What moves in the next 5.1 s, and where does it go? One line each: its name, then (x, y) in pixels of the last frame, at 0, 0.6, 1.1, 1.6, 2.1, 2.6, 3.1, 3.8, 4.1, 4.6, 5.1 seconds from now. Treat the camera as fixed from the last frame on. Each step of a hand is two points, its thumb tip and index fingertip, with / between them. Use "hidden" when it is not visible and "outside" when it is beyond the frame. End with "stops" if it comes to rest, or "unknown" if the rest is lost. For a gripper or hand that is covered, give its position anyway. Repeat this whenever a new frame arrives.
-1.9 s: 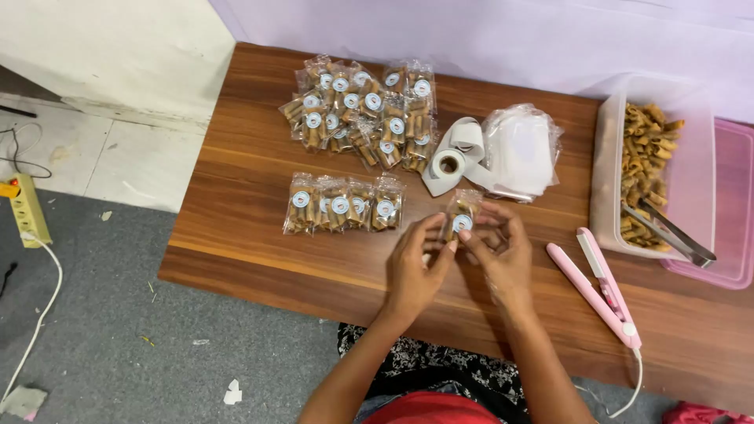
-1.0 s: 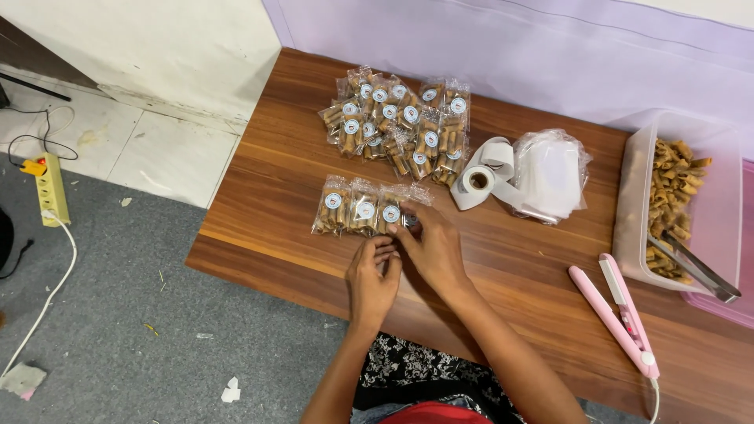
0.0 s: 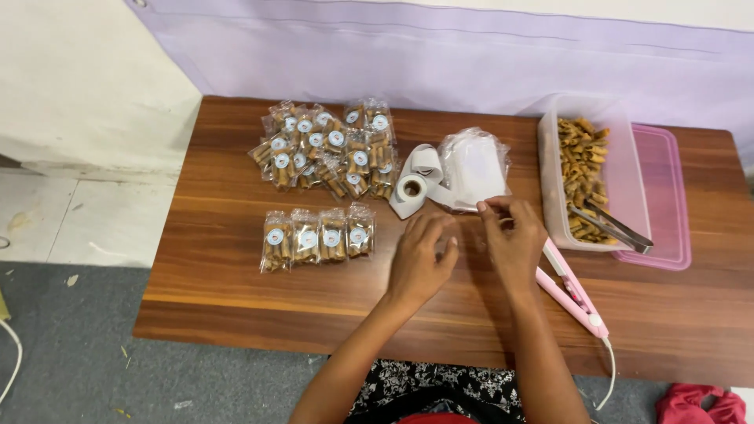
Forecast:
small clear plastic bag: hidden (485, 187) (479, 202) (453, 251) (457, 246) (467, 246) (468, 251) (466, 252) (465, 258) (469, 264) (455, 264)
left hand: (454, 239)/(456, 222) (472, 229)/(478, 191) (473, 213)/(453, 191) (456, 232)/(455, 225) (456, 235)/(459, 232) (463, 238)/(465, 240) (463, 243)/(464, 246) (464, 249)/(468, 252) (479, 278)/(481, 246) (468, 270)/(467, 233) (466, 269)/(461, 247)
right hand: (481, 206)/(487, 204) (499, 187)/(508, 189) (502, 213)/(501, 204) (461, 256)/(460, 249) (475, 250)/(476, 249) (473, 248)/(469, 252) (467, 254)/(471, 253) (473, 256)/(472, 254) (482, 259)/(480, 258) (482, 268)/(478, 271) (474, 269)/(473, 262)

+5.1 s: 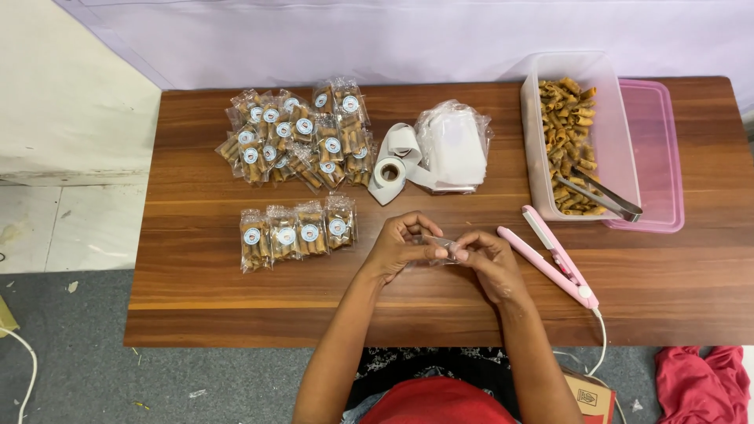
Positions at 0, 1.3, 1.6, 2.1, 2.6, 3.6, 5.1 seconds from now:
left hand: (446, 257)/(441, 233) (443, 262)/(438, 216) (439, 260)/(434, 220) (442, 260)/(440, 228) (448, 261)/(444, 240) (443, 239)/(438, 229) (438, 233)/(430, 227)
right hand: (456, 255)/(455, 246) (463, 245)/(476, 240) (462, 249)/(474, 243) (462, 254)/(476, 246) (456, 253)/(454, 239) (452, 251)/(453, 242) (448, 255)/(444, 245)

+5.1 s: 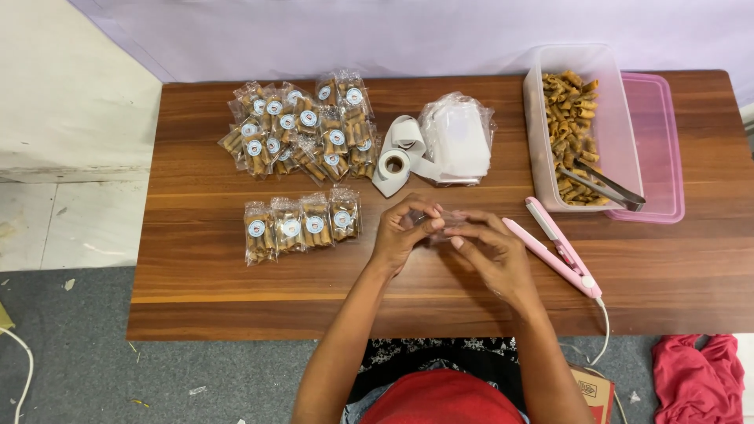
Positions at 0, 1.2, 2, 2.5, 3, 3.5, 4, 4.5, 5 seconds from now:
small clear plastic bag: (439, 225) (445, 222) (452, 211) (462, 213) (456, 216) stops
metal tongs: (603, 185) (603, 185) (603, 185) (617, 190) (614, 176) (600, 188) (606, 178) (606, 173) (608, 167)
left hand: (443, 222)/(435, 215) (444, 217)/(438, 211) (454, 208)/(448, 203) (460, 210)/(454, 207) stops
right hand: (454, 243)/(449, 233) (461, 238)/(464, 215) (617, 205)/(660, 191) (656, 189)/(678, 187) (626, 179)/(652, 172) (610, 190)/(635, 181) (624, 180)/(648, 173) (627, 176)/(647, 169) (636, 168)/(654, 162)

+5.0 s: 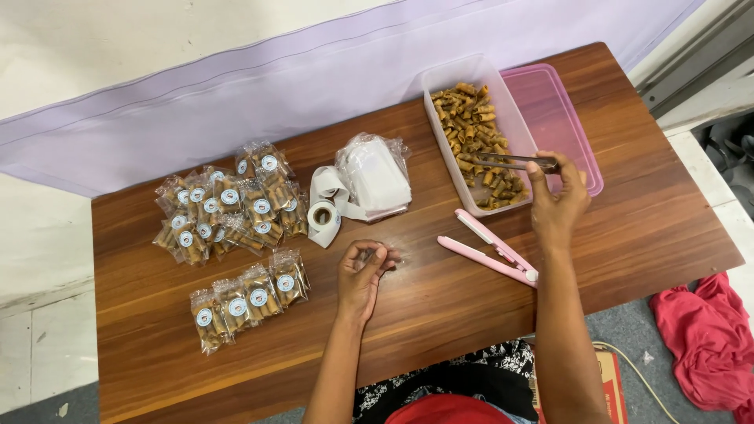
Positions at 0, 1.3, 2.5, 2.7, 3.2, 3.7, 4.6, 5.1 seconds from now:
small clear plastic bag: (383, 256) (379, 255) (393, 268) (387, 265) stops
metal tongs: (516, 163) (537, 173) (450, 249) (439, 251) (471, 247) (453, 250) (432, 261) (425, 260)
small fried snack roll: hidden (484, 177) (397, 270) (389, 268) (388, 260) (387, 264) (382, 271) (369, 271)
left hand: (383, 249)/(379, 247) (383, 253)/(377, 249) (395, 264)/(388, 240) (385, 258)/(377, 232) (377, 257)/(368, 227) (378, 257)/(373, 228) (382, 255)/(382, 244) (361, 245)/(379, 239)
right hand: (529, 163)/(541, 154) (559, 173)/(566, 167) (456, 249)/(462, 232) (447, 253)/(451, 239) (484, 255)/(498, 242) (470, 254)/(477, 245) (445, 261)/(450, 251) (439, 263)/(442, 251)

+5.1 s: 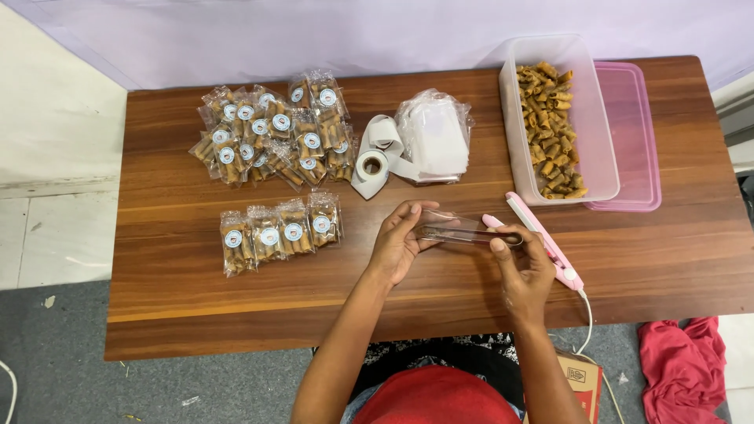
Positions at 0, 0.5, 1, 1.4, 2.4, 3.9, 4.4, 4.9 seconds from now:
small clear plastic bag: (444, 227) (445, 231) (453, 231) (435, 241) (424, 233) (430, 239) stops
metal tongs: (471, 236) (467, 237) (482, 244) (464, 258) (452, 243) (476, 248) (500, 247) (522, 250)
left hand: (418, 204)/(436, 203) (420, 229)/(432, 202) (432, 225)/(433, 220) (419, 240)/(422, 232) (405, 235)/(404, 220) (407, 229)/(407, 229) stops
right hand: (498, 241)/(504, 230) (487, 242)/(494, 231) (505, 256)/(514, 246) (487, 267)/(494, 257) (466, 257)/(484, 232) (496, 258)/(511, 245) (522, 259)/(537, 246) (552, 260)/(564, 249)

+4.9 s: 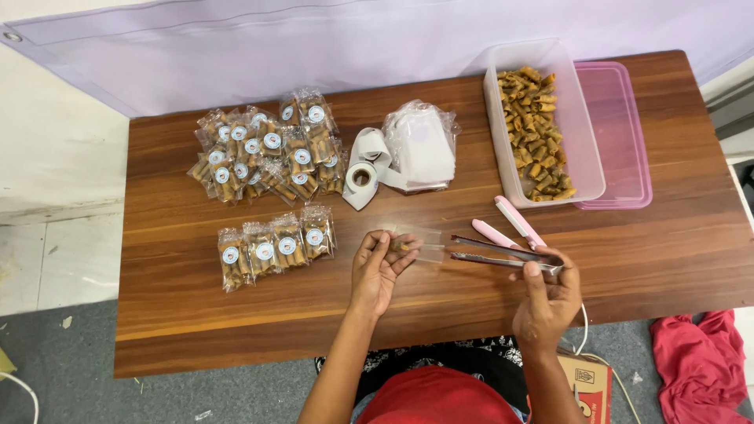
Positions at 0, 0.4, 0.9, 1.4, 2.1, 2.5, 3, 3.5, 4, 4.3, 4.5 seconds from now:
small clear plastic bag: (416, 245) (443, 233) (460, 212) (461, 224) (457, 224) (453, 223) (445, 233) (448, 232) (440, 235) (437, 238) (435, 240)
metal tongs: (504, 254) (546, 228) (618, 184) (603, 179) (591, 173) (613, 188) (530, 231) (527, 234) (522, 256) (511, 254) (512, 258)
small fried snack roll: hidden hidden hidden hidden (547, 175) (554, 177) (476, 220) (471, 224) (445, 229) (434, 236) (433, 240)
left hand: (388, 236)/(393, 238) (428, 234)/(420, 223) (449, 216)/(441, 208) (450, 226)/(440, 214) (446, 226)/(439, 213) (445, 229)/(438, 221) (432, 240)/(429, 236) (431, 239)/(430, 237) (428, 238)/(427, 234) (422, 236)/(420, 230) (420, 236)/(419, 228)
right hand: (533, 264)/(545, 252) (572, 237)/(586, 225) (616, 186)/(649, 180) (606, 181)/(634, 172) (597, 171)/(617, 163) (638, 192)/(654, 196) (550, 239)/(572, 238) (549, 244)/(569, 243) (535, 270)/(560, 266) (529, 268)/(549, 262) (521, 270)/(545, 264)

